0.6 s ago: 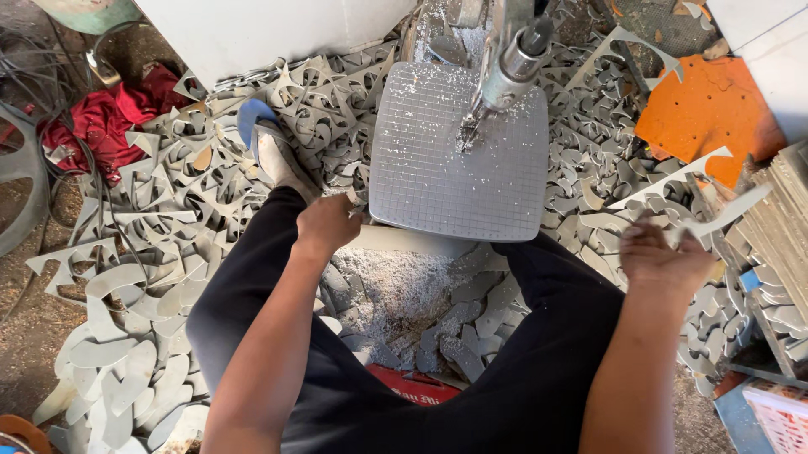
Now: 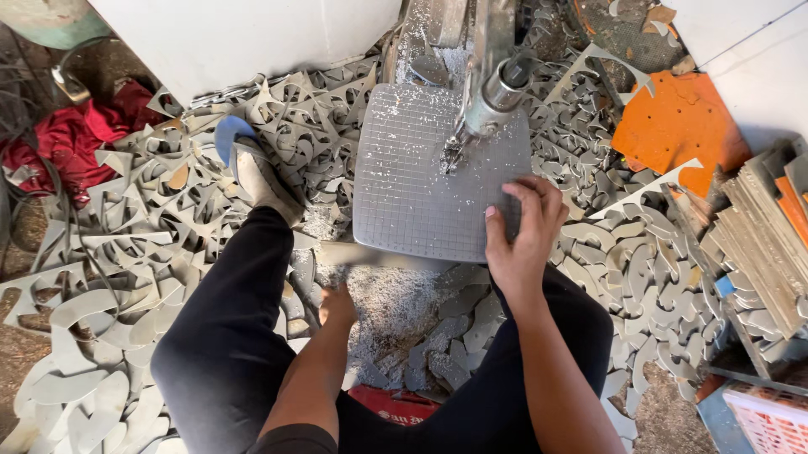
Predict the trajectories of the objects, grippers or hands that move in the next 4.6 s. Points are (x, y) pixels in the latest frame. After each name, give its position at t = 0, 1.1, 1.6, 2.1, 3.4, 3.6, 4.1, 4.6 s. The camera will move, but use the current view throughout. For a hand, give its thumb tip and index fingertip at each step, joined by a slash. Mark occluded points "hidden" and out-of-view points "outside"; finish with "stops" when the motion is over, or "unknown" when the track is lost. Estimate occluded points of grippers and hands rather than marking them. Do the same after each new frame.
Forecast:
curved flat grey cutout piece: hidden hidden hidden hidden (436, 315) (494, 350) (475, 240) (507, 226)
left hand: (356, 314)/(340, 271) (339, 303)/(329, 264) (346, 302)/(316, 265) (355, 334)/(350, 292) (435, 335)/(435, 294) (480, 382)/(478, 337) (459, 276)/(480, 195) (476, 256)/(453, 205)
right hand: (495, 212)/(505, 189) (495, 216)/(505, 193) (497, 214)/(505, 192) (496, 212)/(505, 192) (493, 213)/(503, 189) (503, 208)/(509, 194) (515, 231)/(508, 216) (565, 215)/(562, 193)

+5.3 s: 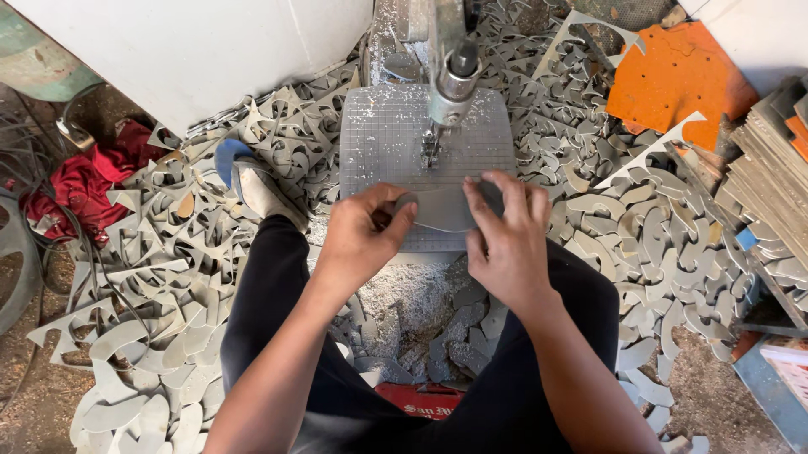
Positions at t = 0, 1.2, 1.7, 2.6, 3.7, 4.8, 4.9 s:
curved flat grey cutout piece: (446, 208) (435, 184) (435, 185) (435, 182) (433, 180) (429, 175) (430, 173)
left hand: (414, 210)/(413, 199) (419, 210)/(404, 173) (420, 210)/(404, 172) (419, 205)/(404, 169) (412, 198)/(400, 157) (401, 181)/(378, 146) (398, 181)/(380, 152)
right hand: (476, 228)/(470, 187) (461, 196)/(470, 163) (460, 199)/(470, 164) (457, 197)/(471, 160) (456, 199)/(473, 173) (449, 198)/(469, 182) (448, 198)/(470, 183)

